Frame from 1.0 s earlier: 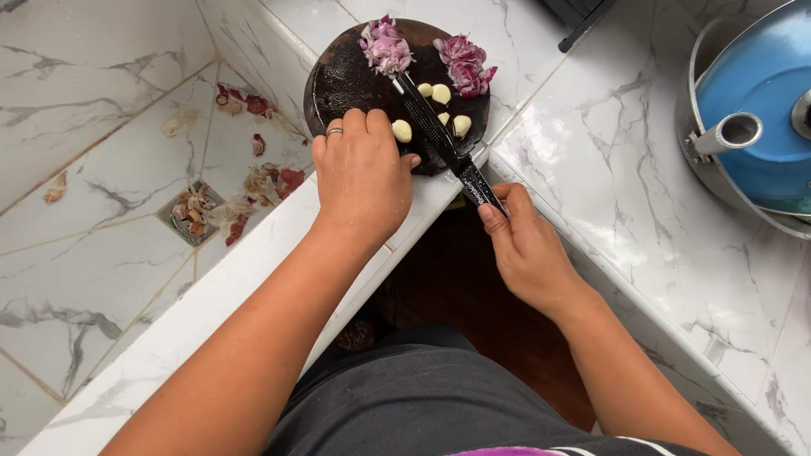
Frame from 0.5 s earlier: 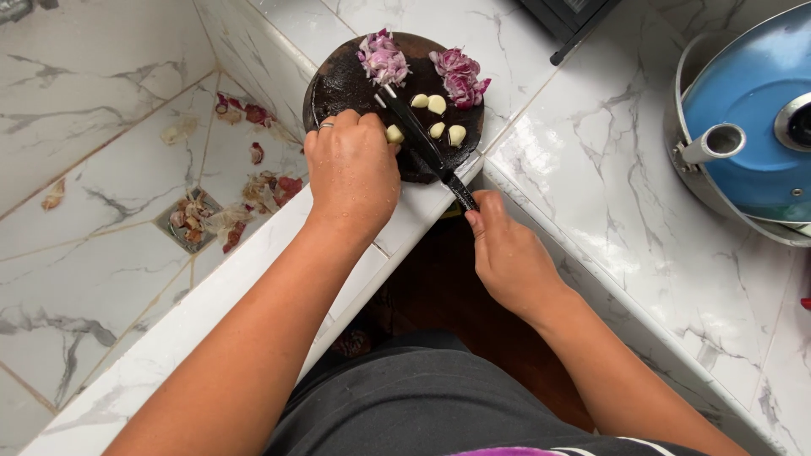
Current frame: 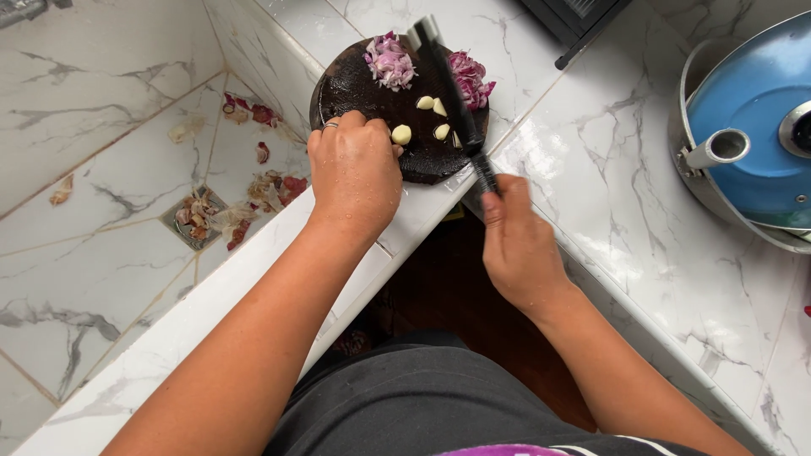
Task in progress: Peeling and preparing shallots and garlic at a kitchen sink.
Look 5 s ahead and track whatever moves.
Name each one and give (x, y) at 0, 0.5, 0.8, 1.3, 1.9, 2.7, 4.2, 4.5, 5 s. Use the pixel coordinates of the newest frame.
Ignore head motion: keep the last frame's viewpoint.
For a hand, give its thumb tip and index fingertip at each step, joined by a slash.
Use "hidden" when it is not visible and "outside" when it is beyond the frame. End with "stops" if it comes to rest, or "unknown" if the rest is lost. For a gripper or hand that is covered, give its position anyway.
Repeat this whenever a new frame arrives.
black kitchen knife: (461, 120) (421, 149) (434, 139) (451, 115) (446, 118) (438, 141) (410, 158) (412, 157) (439, 137)
left hand: (395, 145)/(384, 148) (374, 153)/(382, 148) (389, 144)/(386, 146) (386, 149)/(387, 145) (421, 161)/(390, 144) (355, 157)/(371, 85) (355, 143)/(339, 109) (356, 141)/(343, 117) (364, 133)/(362, 122)
right hand: (490, 198)/(492, 191) (467, 204)/(469, 191) (485, 190)/(487, 180) (482, 189)/(484, 180) (479, 184)/(483, 178) (474, 204)/(475, 203) (461, 213)/(467, 202) (463, 212)/(465, 194) (472, 205)/(472, 202)

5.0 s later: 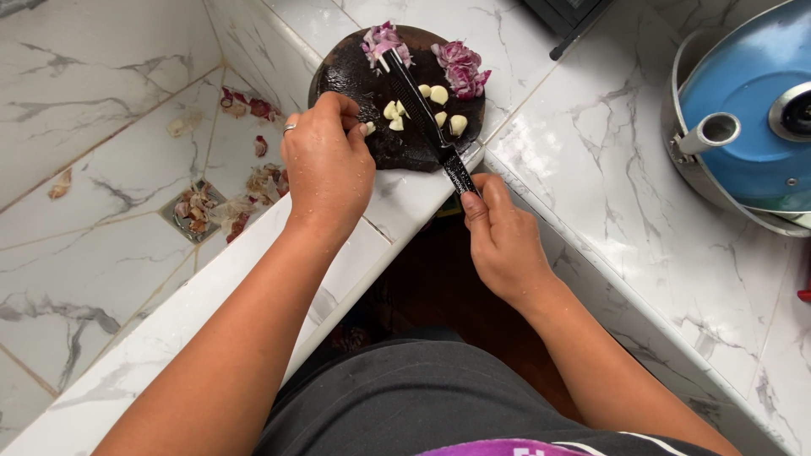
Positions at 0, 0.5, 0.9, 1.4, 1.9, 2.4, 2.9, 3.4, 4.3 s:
black kitchen knife: (432, 130) (479, 132) (441, 142) (389, 143) (406, 109) (386, 130) (383, 132) (395, 120) (391, 127)
peeled garlic clove: (423, 91) (390, 94) (365, 97) (357, 104) (349, 112) stops
left hand: (358, 127)/(356, 117) (413, 117)/(412, 103) (357, 98)/(352, 97) (334, 115)/(336, 111) (334, 119)/(336, 118) (336, 120)/(334, 118) (334, 124)/(326, 114) (300, 111)/(295, 96) (334, 121)/(329, 107)
right hand: (466, 197)/(465, 195) (505, 196)/(499, 200) (474, 204)/(472, 204) (433, 200)/(437, 190) (444, 183)/(448, 172) (430, 187)/(434, 175) (431, 184)/(437, 169) (432, 186)/(436, 179) (431, 187)/(438, 184)

